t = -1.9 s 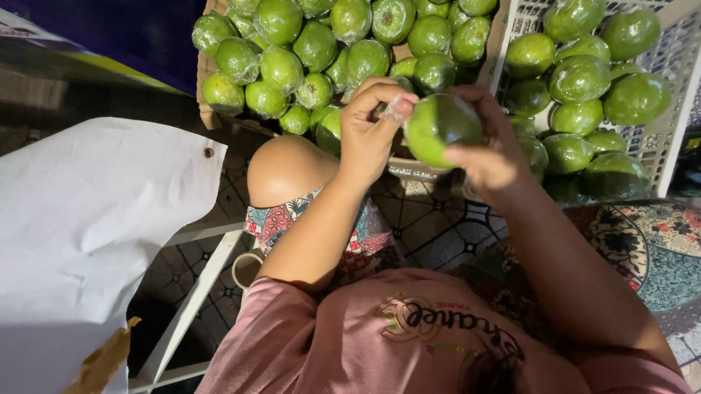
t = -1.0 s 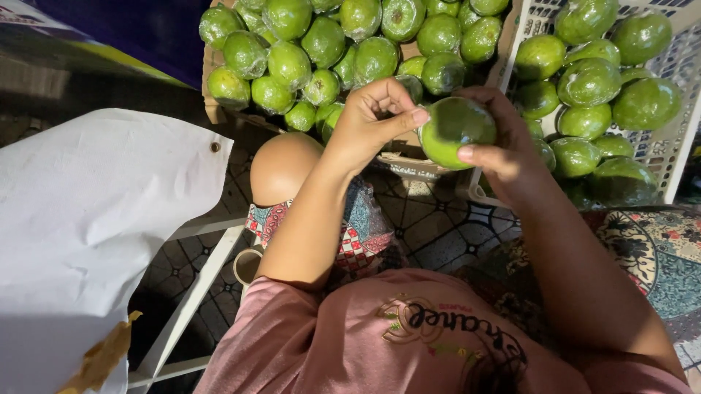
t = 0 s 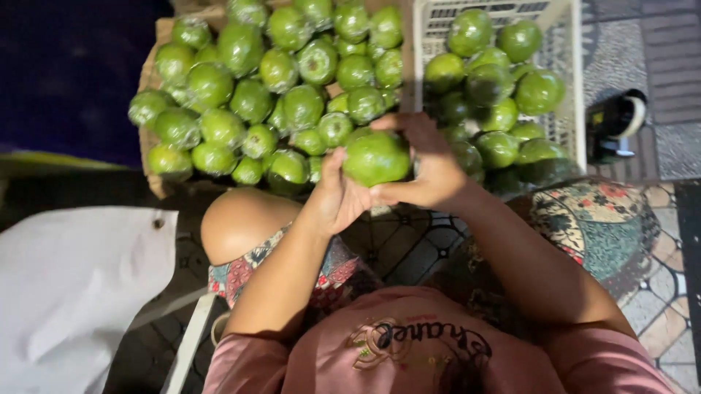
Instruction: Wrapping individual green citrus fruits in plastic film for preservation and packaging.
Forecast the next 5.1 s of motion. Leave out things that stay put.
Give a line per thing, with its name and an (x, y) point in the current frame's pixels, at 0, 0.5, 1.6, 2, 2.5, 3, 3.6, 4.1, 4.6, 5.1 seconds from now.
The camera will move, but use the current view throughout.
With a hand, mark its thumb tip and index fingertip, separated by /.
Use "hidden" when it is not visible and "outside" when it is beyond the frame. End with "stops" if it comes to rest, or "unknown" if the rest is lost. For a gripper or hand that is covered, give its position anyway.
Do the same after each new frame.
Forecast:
green citrus fruit in plastic film: (376, 158) (378, 150) (367, 157) (374, 156) (378, 157) (355, 154) (344, 129) (297, 127) (294, 131) (289, 132)
left hand: (336, 140)/(393, 144) (352, 145)/(382, 125) (348, 151)/(370, 136) (355, 149)/(373, 135) (359, 152)/(380, 138) (321, 140)/(364, 138) (344, 137)/(337, 101) (313, 143)/(292, 100) (288, 149)/(279, 103) (312, 143)/(276, 109)
right hand: (371, 196)/(380, 120) (686, 142)/(691, 134) (624, 152)/(622, 158) (620, 168)/(624, 167) (612, 170)/(606, 170) (626, 163)/(622, 164) (393, 95)/(394, 100) (309, 152)/(295, 115) (306, 146)/(298, 119) (302, 150)/(295, 122)

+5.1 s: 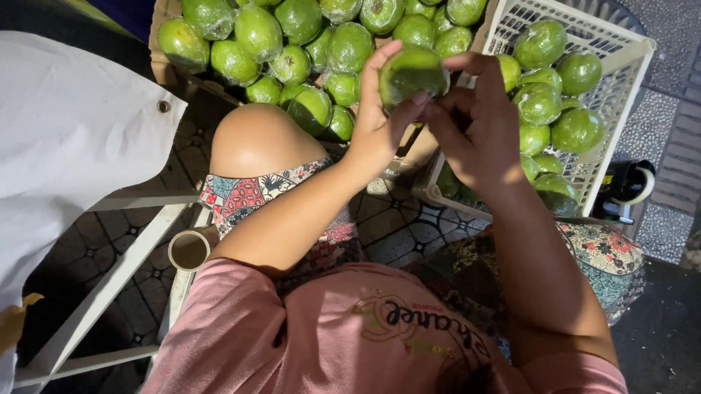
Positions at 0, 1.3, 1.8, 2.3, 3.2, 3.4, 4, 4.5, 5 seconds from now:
green citrus fruit in plastic film: (413, 80) (438, 101) (399, 107) (400, 105) stops
left hand: (421, 102)/(400, 48) (413, 139)/(402, 47) (380, 67)/(413, 84) (384, 71)/(407, 77) (376, 78)/(397, 68) (376, 72)/(396, 66) (373, 72)/(393, 66) (372, 76)/(391, 64) (376, 73)/(397, 68)
right hand: (428, 105)/(445, 71) (447, 133)/(444, 84) (421, 134)/(415, 95) (425, 116)/(428, 124) (465, 110)/(453, 121) (460, 96)/(448, 104) (488, 102)/(480, 115) (449, 103)/(451, 106) (467, 109)/(458, 124)

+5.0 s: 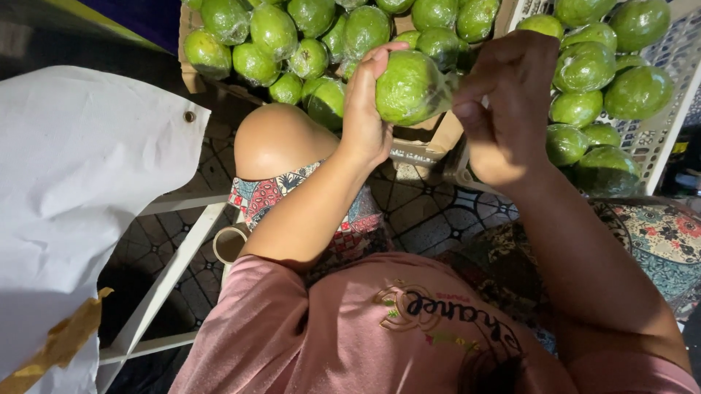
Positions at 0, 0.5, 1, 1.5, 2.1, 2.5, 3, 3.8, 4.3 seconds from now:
green citrus fruit in plastic film: (409, 88) (409, 91) (407, 85) (418, 94) (451, 119) (444, 109) (451, 106) (426, 92) (427, 97)
left hand: (380, 58)/(403, 50) (388, 59)/(412, 56) (376, 62)/(391, 45) (395, 63)/(423, 62) (464, 120)/(464, 116) (423, 90)/(447, 93) (412, 72)/(429, 69) (391, 61)/(395, 66) (395, 69)/(396, 77)
right hand: (476, 87)/(465, 106) (424, 92)/(416, 112) (427, 131)/(481, 33) (459, 74)/(457, 86) (469, 95)/(458, 104) (407, 111)/(442, 70) (432, 141)/(454, 65) (411, 140)/(451, 63) (443, 115)/(440, 62)

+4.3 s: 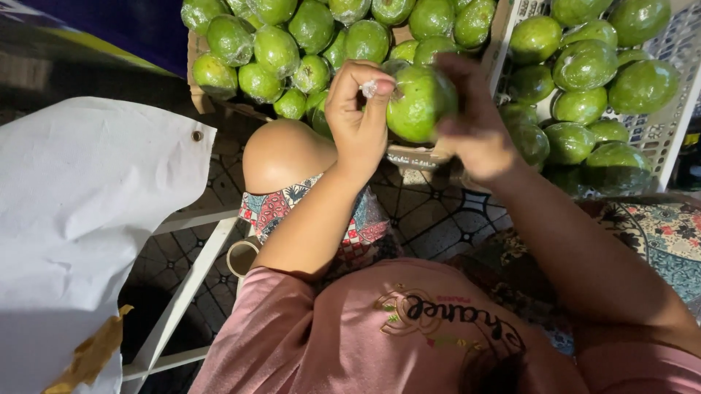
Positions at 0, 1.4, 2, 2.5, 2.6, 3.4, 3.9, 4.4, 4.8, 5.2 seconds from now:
green citrus fruit in plastic film: (421, 104) (439, 111) (432, 117) (433, 120) (445, 119) (453, 122) (458, 123) (455, 129) (435, 115) (428, 84)
left hand: (387, 80)/(389, 87) (407, 103)/(407, 96) (402, 104)/(443, 100) (415, 92)/(450, 94) (429, 103)/(459, 94) (447, 109)/(459, 103) (453, 111)/(463, 105) (451, 113)/(463, 105) (426, 104)/(443, 97) (425, 84)/(428, 47)
right hand: (437, 121)/(431, 70) (447, 130)/(442, 75) (423, 151)/(440, 76) outside outside outside (700, 201)/outside (676, 210)/(669, 204) outside (506, 75)/outside

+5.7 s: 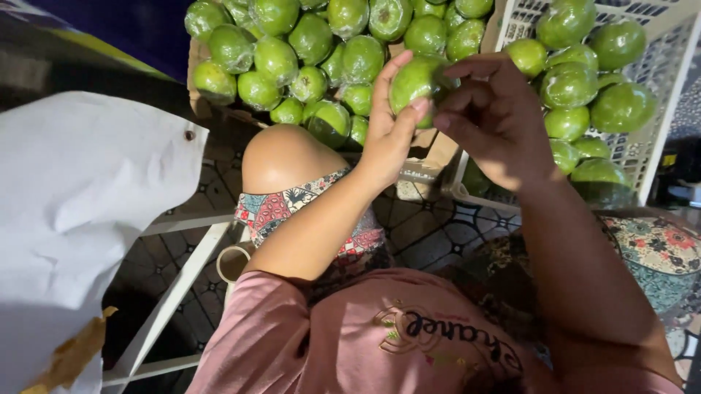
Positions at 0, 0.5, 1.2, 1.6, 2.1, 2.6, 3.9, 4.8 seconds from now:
green citrus fruit in plastic film: (422, 91) (419, 91) (419, 94) (410, 92) (400, 95) (448, 92) (508, 111) hidden
left hand: (424, 104)/(409, 55) (424, 107)/(403, 56) (414, 131)/(403, 61) (417, 105)/(397, 65) (408, 115)/(382, 67) (440, 122)/(427, 66) (246, 71)/(238, 67) (351, 55)/(353, 52)
right hand: (438, 117)/(445, 78) (434, 109)/(444, 82) (437, 108)/(447, 86) (424, 110)/(440, 89) (425, 116)/(448, 88) (445, 98)/(474, 65) (502, 101)/(503, 66) (402, 116)/(440, 57)

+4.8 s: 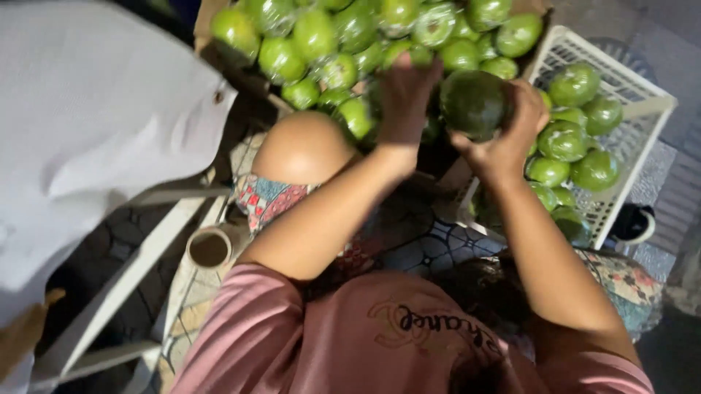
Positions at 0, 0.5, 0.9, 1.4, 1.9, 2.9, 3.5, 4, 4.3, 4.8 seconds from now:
large green citrus fruit in plastic film: (475, 104) (531, 152) (526, 172) (491, 147) (480, 139) (483, 147) (487, 148) (490, 143) (495, 146) (477, 142)
left hand: (443, 69)/(418, 60) (522, 195)/(525, 108) (478, 141)/(527, 162) (463, 111)/(497, 138) (461, 102)/(499, 123) (449, 119)/(477, 133) (453, 121)/(476, 133) (456, 127)/(471, 116) (464, 137)/(479, 109) (457, 133)/(477, 114)
right hand: (450, 137)/(502, 91) (518, 204)/(587, 133) (496, 205)/(569, 145) (494, 184)/(511, 178) (546, 199)/(545, 201) (519, 173)/(535, 171) (532, 174)/(544, 168) (549, 165)/(539, 177) (559, 164)/(554, 161) (529, 171)/(535, 172)

